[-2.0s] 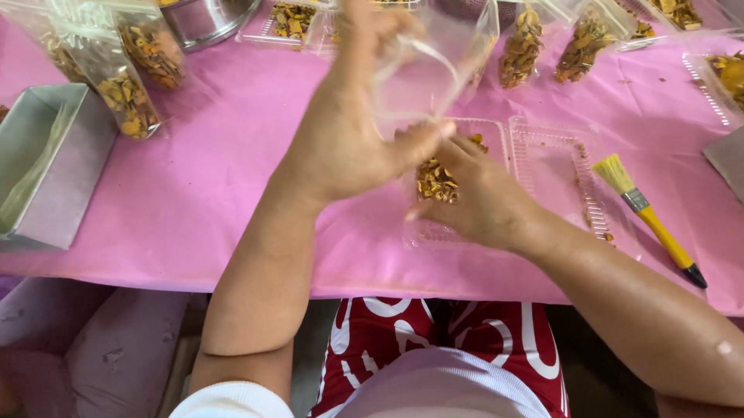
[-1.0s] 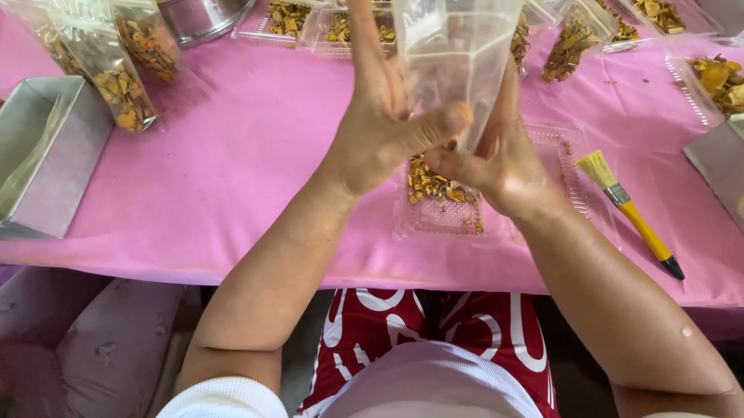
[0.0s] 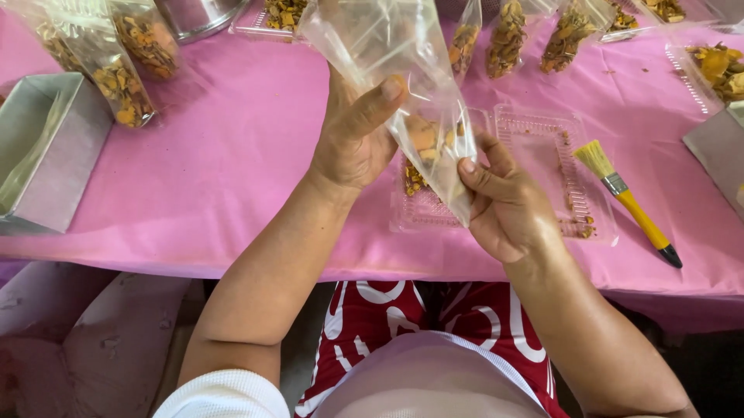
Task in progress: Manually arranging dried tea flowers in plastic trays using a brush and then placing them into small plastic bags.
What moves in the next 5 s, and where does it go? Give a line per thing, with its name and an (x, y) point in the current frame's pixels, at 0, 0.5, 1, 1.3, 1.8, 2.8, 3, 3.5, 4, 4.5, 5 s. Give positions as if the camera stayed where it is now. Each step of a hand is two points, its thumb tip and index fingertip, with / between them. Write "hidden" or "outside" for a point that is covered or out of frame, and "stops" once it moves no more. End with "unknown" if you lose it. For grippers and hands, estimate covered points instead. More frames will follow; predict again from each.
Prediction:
clear plastic zip bag: (401, 93) (406, 90) (413, 89) (390, 72) (442, 102) (393, 113) (378, 108) (379, 136) (385, 120) (411, 121) (414, 131)
left hand: (401, 84)/outside (393, 101)/(364, 3) (414, 124)/(387, 10) (432, 118)/outside (480, 194)/outside (453, 178)/(358, 22) (445, 155)/(353, 32) (438, 177)/outside (431, 208)/(335, 15) (402, 179)/(408, 52) (402, 179)/(419, 82)
right hand: (466, 169)/(467, 127) (501, 140)/(463, 148) (478, 154)/(468, 143) (462, 153)/(451, 158) (454, 170)/(448, 165) (452, 146)/(456, 143) (449, 142)/(455, 142) (447, 167)/(450, 159) (440, 175)/(412, 152) (454, 174)/(450, 125) (447, 180)/(455, 178)

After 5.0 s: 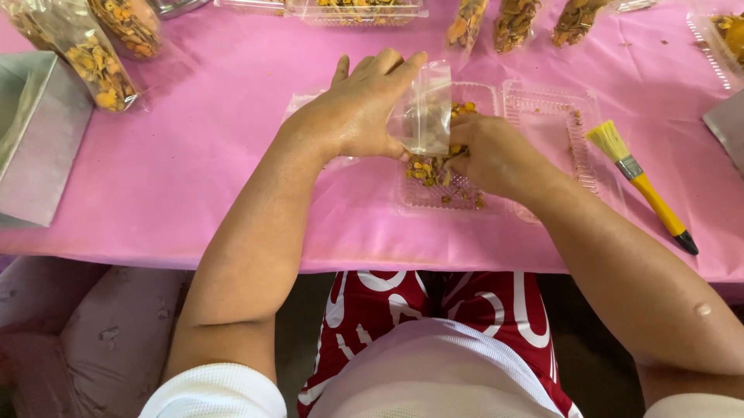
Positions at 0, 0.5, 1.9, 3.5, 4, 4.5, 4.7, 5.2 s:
clear plastic zip bag: (418, 113) (437, 116) (373, 47) hidden (421, 45) (444, 59) (446, 56) (405, 29)
pinch of dried yellow tea flowers: (456, 145) (487, 94) hidden hidden hidden hidden hidden hidden
pinch of dried yellow tea flowers: hidden hidden hidden hidden (433, 162) (504, 27) (465, 29) hidden
left hand: (405, 165)/(424, 57) (424, 160)/(445, 64) (417, 55)/outside unknown
right hand: (452, 165)/(461, 163) (479, 109)/(474, 85) (437, 140)/(427, 140) (446, 156)/(425, 106) (441, 166)/(426, 159) (495, 24)/(507, 3) (459, 31)/(464, 13) (504, 27)/(491, 14)

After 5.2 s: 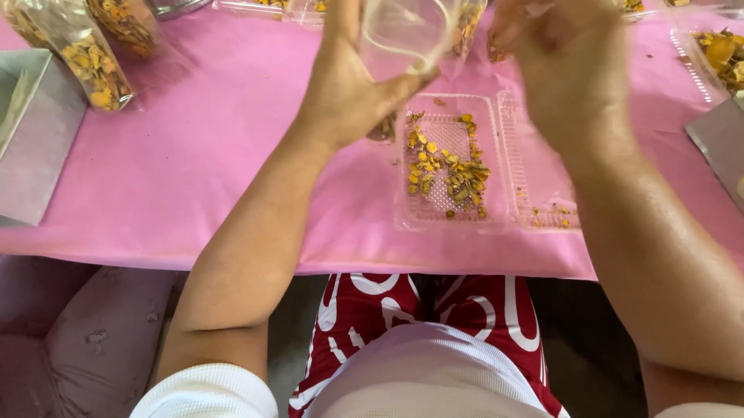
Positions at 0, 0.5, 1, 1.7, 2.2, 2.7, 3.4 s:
clear plastic zip bag: (405, 37) (397, 42) (424, 55) (419, 51) (404, 38) (423, 48) (424, 65)
left hand: (440, 76)/outside (415, 71)/outside (415, 107)/outside (440, 88)/outside (419, 75)/outside (423, 100)/outside (422, 95)/outside
right hand: (499, 38)/(487, 25) (425, 165)/(409, 163) (457, 136)/(451, 128) (529, 26)/(499, 29) (488, 189)/(434, 180) (450, 167)/(434, 167) (455, 40)/(435, 33)

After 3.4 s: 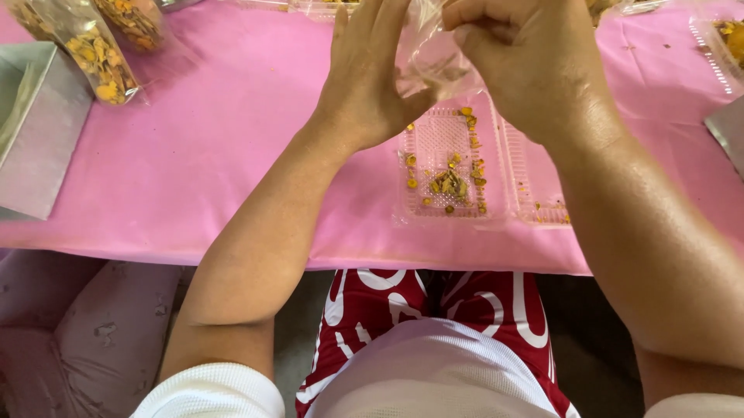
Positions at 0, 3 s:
left hand: (430, 87)/outside (437, 62)/(415, 1)
right hand: (465, 29)/(445, 22) (491, 75)/(483, 80)

